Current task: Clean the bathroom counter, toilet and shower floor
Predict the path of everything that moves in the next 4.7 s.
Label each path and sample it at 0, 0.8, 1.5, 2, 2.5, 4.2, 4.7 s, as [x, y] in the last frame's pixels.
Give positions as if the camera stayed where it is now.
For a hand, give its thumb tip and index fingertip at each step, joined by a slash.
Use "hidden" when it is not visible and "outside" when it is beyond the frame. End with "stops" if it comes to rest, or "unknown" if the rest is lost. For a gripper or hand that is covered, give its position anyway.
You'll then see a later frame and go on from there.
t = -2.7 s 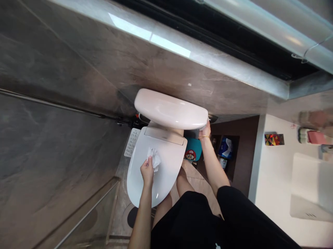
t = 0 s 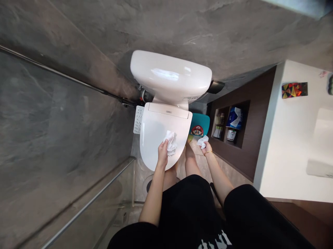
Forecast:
crumpled white wipe: [171, 142] [177, 136] [177, 124] [165, 112] [149, 148] [155, 98] [163, 101]
right hand: [203, 141]/[203, 140] [181, 134]/[179, 134] [177, 131]/[179, 123] [164, 122]/[162, 115] [152, 152]/[147, 150] [154, 104]/[155, 104] [172, 91]/[169, 91]

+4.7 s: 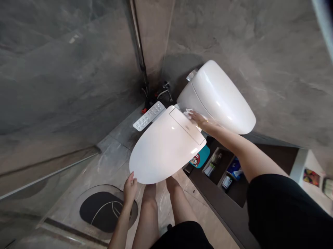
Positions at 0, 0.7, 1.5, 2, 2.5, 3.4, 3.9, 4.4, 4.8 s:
crumpled white wipe: [188, 114] [256, 130] [199, 83] [135, 170] [183, 154] [179, 189] [206, 196] [177, 183] [156, 174]
white toilet lid: [162, 149] [162, 149] [162, 149] [162, 149] [162, 149] [172, 162] [217, 127] [216, 121] [235, 102]
left hand: [135, 177]/[134, 171] [140, 180]/[141, 174] [138, 178]/[137, 172] unknown
right hand: [205, 112]/[200, 109] [258, 141]/[250, 134] [198, 94]/[191, 86] [139, 168]/[133, 164] [182, 160]/[179, 151] [181, 191]/[183, 184] [207, 202]/[211, 191] [178, 189]/[177, 182] [147, 185]/[151, 173]

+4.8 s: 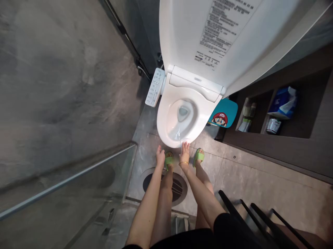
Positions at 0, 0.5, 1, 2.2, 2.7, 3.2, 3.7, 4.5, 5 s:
crumpled white wipe: [185, 143] [196, 144] [210, 145] [249, 31] [237, 85] outside [169, 71] [224, 99] [205, 119]
white toilet seat: [184, 116] [184, 116] [181, 120] [214, 43] [211, 66] stops

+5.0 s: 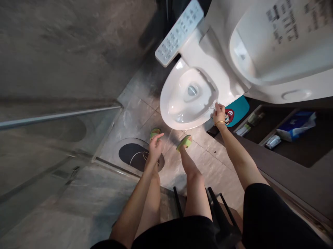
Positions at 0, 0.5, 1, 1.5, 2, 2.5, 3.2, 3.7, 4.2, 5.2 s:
crumpled white wipe: [214, 111] [170, 131] [186, 128] [176, 128] [178, 65] [210, 112] [197, 75] [192, 50] [221, 102] [235, 117]
left hand: [159, 140]/[163, 135] [157, 144]/[160, 140] [154, 145]/[157, 140] [160, 145]/[163, 141] [149, 139]/[151, 135] [163, 143]/[165, 139] [156, 140]/[159, 136] [162, 142]/[164, 138] [166, 142]/[168, 138] unknown
right hand: [217, 111]/[215, 104] [174, 134]/[170, 127] [187, 132]/[183, 130] [177, 131]/[172, 130] [183, 73]/[179, 69] [212, 119]/[209, 113] [202, 80]/[198, 80] [194, 54]/[191, 53] [222, 105]/[218, 100] [234, 119]/[230, 121]

